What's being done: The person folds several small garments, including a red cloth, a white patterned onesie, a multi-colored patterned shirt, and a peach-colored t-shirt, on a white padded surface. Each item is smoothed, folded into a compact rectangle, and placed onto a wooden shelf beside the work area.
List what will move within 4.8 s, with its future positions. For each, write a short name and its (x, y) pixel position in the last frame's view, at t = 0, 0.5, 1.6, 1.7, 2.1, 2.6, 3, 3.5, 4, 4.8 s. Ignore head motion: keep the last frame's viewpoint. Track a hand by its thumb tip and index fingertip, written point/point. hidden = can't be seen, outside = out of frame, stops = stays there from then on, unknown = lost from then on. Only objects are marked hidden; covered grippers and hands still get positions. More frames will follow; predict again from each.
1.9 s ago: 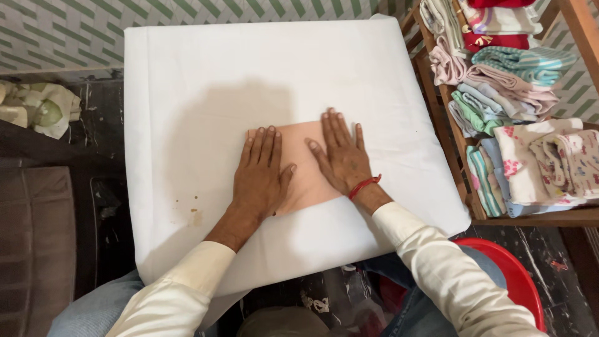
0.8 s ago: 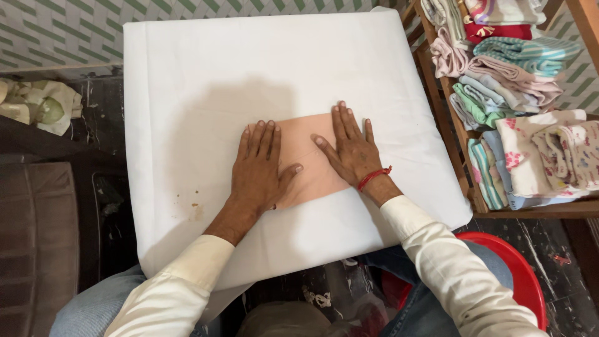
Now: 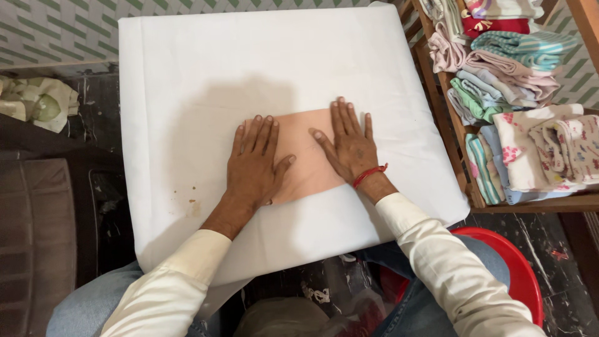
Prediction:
peach t-shirt: (302, 154) (302, 154) (302, 154) (302, 154) (302, 154) (302, 154) (302, 154) (292, 163) (296, 158) (293, 125)
left hand: (291, 157)/(273, 123) (291, 163)/(281, 129) (282, 165)/(282, 155) (282, 163)/(282, 154) (281, 161)/(282, 154) (281, 162)/(282, 154) (275, 154)/(278, 149) (280, 152)/(292, 112) (278, 128)/(287, 117) (268, 166)/(276, 155)
right hand: (315, 134)/(336, 103) (299, 160)/(314, 122) (295, 181)/(319, 138) (284, 198)/(304, 150) (263, 240)/(272, 182) (258, 255)/(256, 197) (333, 144)/(352, 128) (309, 162)/(307, 147) (331, 149)/(333, 157) (332, 158)/(323, 149)

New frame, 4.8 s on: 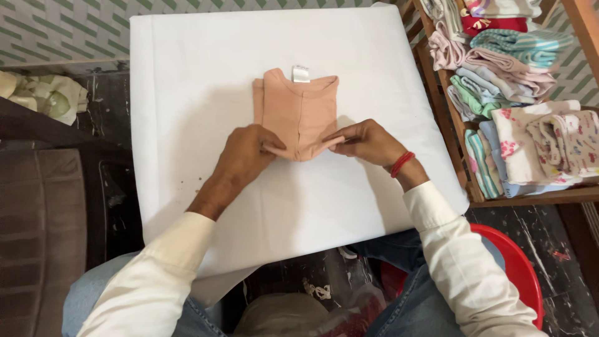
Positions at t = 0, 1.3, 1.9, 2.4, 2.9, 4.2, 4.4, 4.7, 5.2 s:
peach t-shirt: (298, 117) (300, 151) (301, 145) (302, 139) (355, 133) (569, 49) (572, 36) (566, 17) (559, 2)
left hand: (273, 157)/(280, 147) (318, 186)/(290, 141) (333, 200)/(324, 159) (321, 171)/(329, 151) (345, 182)/(365, 164) (357, 196)/(364, 174) (354, 194)/(361, 174) stops
right hand: (335, 151)/(326, 142) (323, 152)/(347, 127) (331, 153)/(334, 162) (324, 132)/(293, 146) (379, 103)/(346, 99) outside/(592, 9) outside (598, 0)/outside outside

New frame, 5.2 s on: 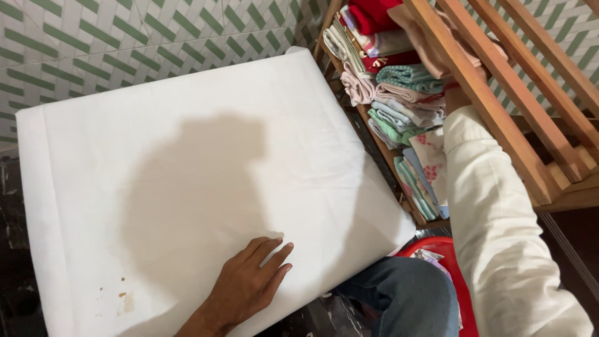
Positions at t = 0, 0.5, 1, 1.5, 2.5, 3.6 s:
peach t-shirt: (438, 39) (423, 62) (417, 64) stops
yellow patterned garment: hidden hidden hidden hidden outside (443, 308)
left hand: (287, 269)/(289, 246) (287, 269)/(289, 247) (286, 270)/(289, 249) (285, 271)/(289, 252) (283, 285)/(275, 278) (281, 309)/(275, 301)
right hand: (453, 29)/(450, 19) (444, 32)/(446, 22) (444, 38)/(450, 28) (442, 49)/(451, 39) (475, 257)/(469, 242) (445, 294)/(450, 292)

